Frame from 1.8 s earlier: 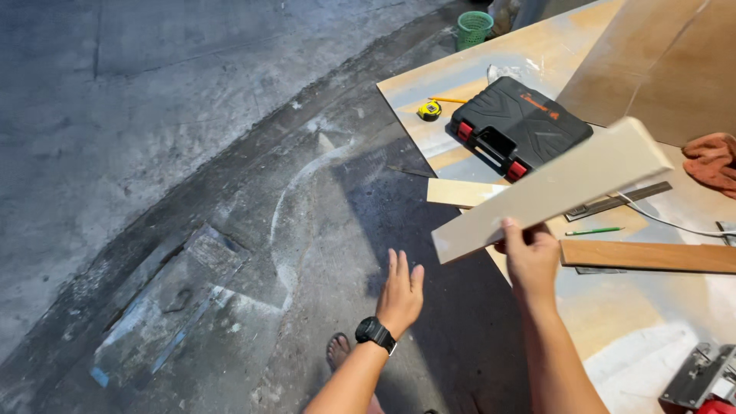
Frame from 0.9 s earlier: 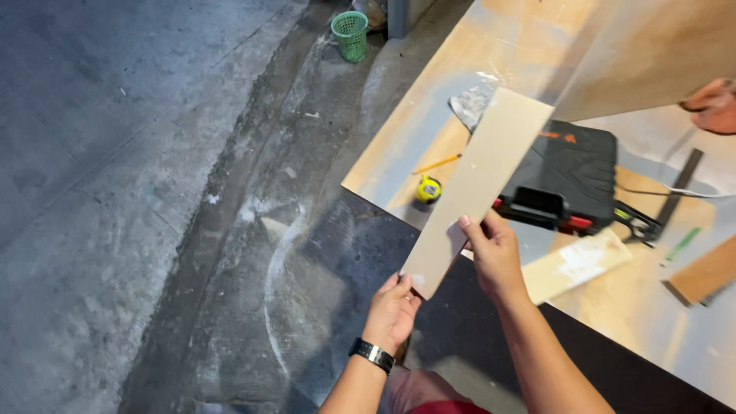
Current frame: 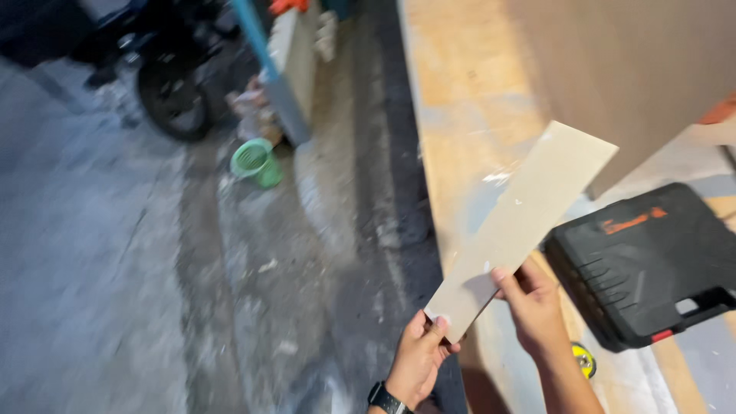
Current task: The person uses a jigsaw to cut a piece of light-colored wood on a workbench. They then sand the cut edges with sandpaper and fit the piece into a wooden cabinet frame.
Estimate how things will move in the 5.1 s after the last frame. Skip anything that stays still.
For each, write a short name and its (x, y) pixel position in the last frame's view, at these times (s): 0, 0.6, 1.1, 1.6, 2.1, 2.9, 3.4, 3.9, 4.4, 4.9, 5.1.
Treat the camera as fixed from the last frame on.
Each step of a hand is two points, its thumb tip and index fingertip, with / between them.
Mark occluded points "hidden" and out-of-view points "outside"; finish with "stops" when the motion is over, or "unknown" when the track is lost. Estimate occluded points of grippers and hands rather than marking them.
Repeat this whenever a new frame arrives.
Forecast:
light-colored plywood plank: (517, 227) (528, 51) outside outside outside outside outside outside outside stops
left hand: (445, 323)/(450, 313) (475, 198)/(476, 187) (437, 11)/outside outside outside outside outside outside outside stops
right hand: (499, 276)/(495, 266) (488, 118)/(530, 80) outside outside outside outside outside outside outside outside outside

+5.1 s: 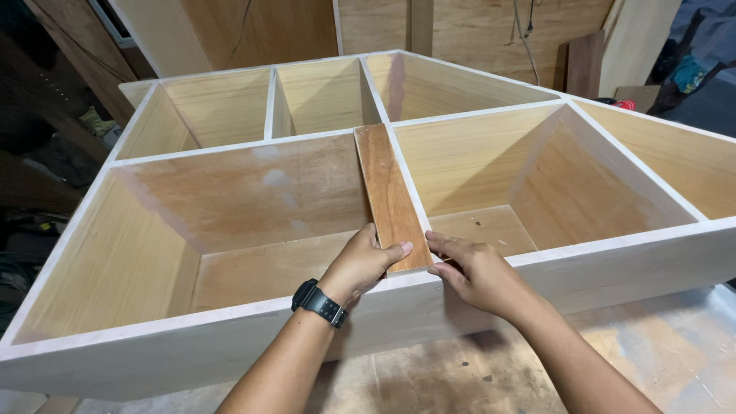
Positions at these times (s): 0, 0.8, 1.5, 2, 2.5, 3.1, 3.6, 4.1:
left hand: (415, 250)/(398, 239) (393, 192)/(392, 190) (396, 186)/(387, 190) (391, 187)/(386, 190) (388, 187)/(378, 192) (385, 186)/(383, 190) (386, 186)/(385, 188) (391, 197)/(379, 202)
right hand: (434, 271)/(425, 248) (421, 283)/(410, 246) (421, 283)/(411, 246) (418, 281)/(407, 243) (411, 279)/(403, 253) (418, 278)/(409, 256) (417, 279)/(408, 259) (436, 271)/(428, 280)

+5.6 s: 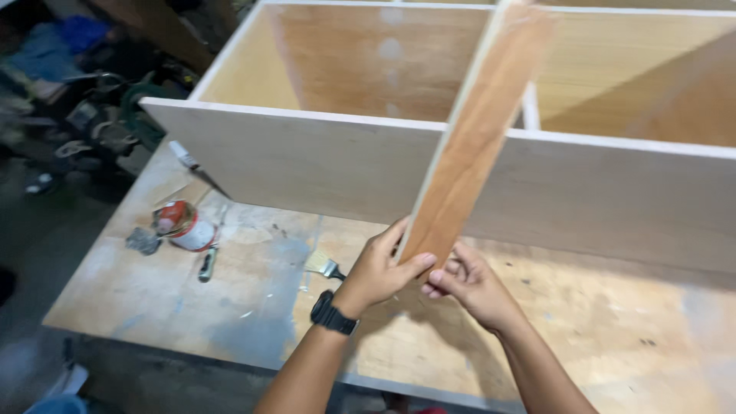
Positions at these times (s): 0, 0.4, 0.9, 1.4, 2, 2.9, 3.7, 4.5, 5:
light-colored plywood plank: (474, 140) outside outside outside outside outside outside outside outside
left hand: (437, 267)/(430, 220) (631, 391)/(640, 363) outside outside outside outside outside outside outside
right hand: (434, 280)/(431, 255) (622, 390)/(633, 349) outside outside outside outside outside outside outside

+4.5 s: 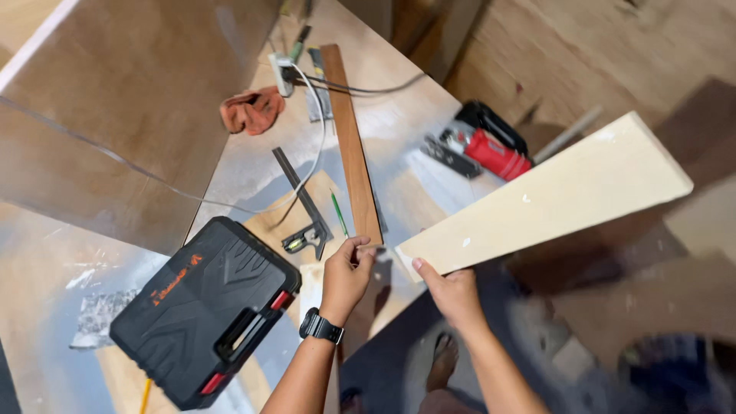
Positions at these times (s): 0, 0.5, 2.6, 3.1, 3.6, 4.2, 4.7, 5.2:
light-colored plywood plank: (546, 204) (489, 96) hidden (388, 135) (370, 166) (343, 213) (421, 192) (484, 176)
sandpaper sheet with yellow back: hidden outside outside outside (352, 6) (422, 213) (420, 227) (419, 243)
small wooden block: hidden outside (312, 3) (331, 41) stops
left hand: (369, 259)/(368, 248) (372, 176)/(370, 172) unknown
right hand: (411, 265)/(426, 248) (410, 177)/(409, 158) (324, 22)/(317, 20) (372, 63)/(368, 62) (373, 60)/(364, 54) (438, 246)/(441, 259) (439, 271)/(430, 259) (473, 224)/(474, 222)

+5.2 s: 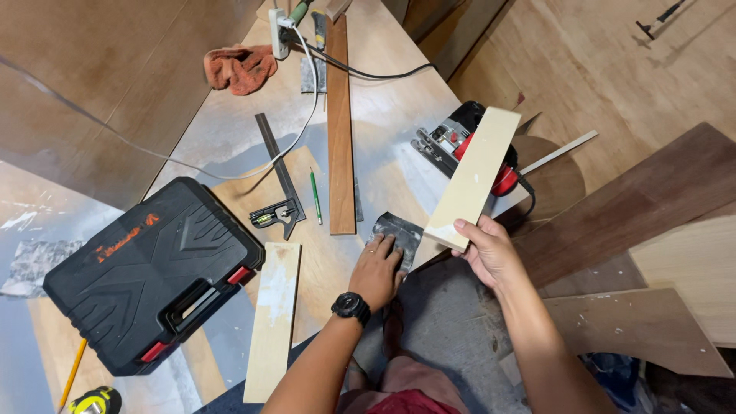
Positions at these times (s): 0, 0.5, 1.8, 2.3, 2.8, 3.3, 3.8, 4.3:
light-colored plywood plank: (474, 179) (495, 148) (429, 230) (438, 243) (437, 230) (426, 232) (432, 224) (425, 237)
sandpaper sheet with yellow back: (397, 239) (390, 253) stops
left hand: (405, 278)/(403, 257) (397, 285)/(393, 274) (397, 281)/(383, 248) stops
right hand: (454, 226)/(456, 224) (437, 230)/(448, 221) (392, 259)/(406, 249) (391, 264)/(407, 254) (394, 261)/(410, 248) (394, 260)/(415, 254) (391, 251)/(413, 249) (397, 262)/(416, 260)

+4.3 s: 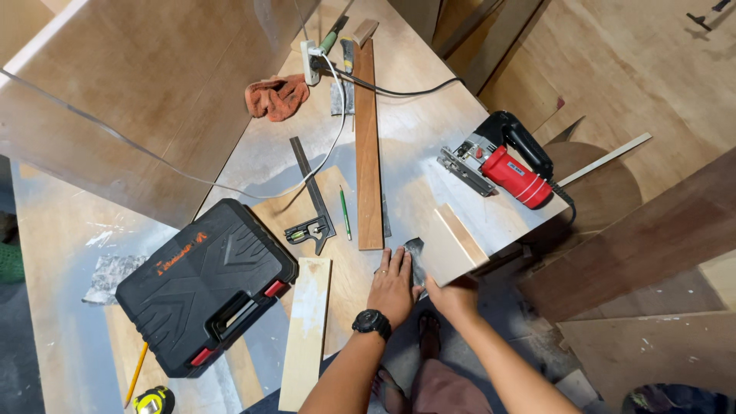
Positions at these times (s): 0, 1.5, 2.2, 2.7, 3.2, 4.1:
light-colored plywood plank: (449, 248) (450, 235) (446, 238) (444, 272) (447, 234) (442, 248)
right hand: (420, 273)/(440, 271) (413, 261)/(438, 249) (411, 269)/(436, 256) (421, 265)/(436, 266) (412, 262)/(434, 256) (411, 269)/(429, 261)

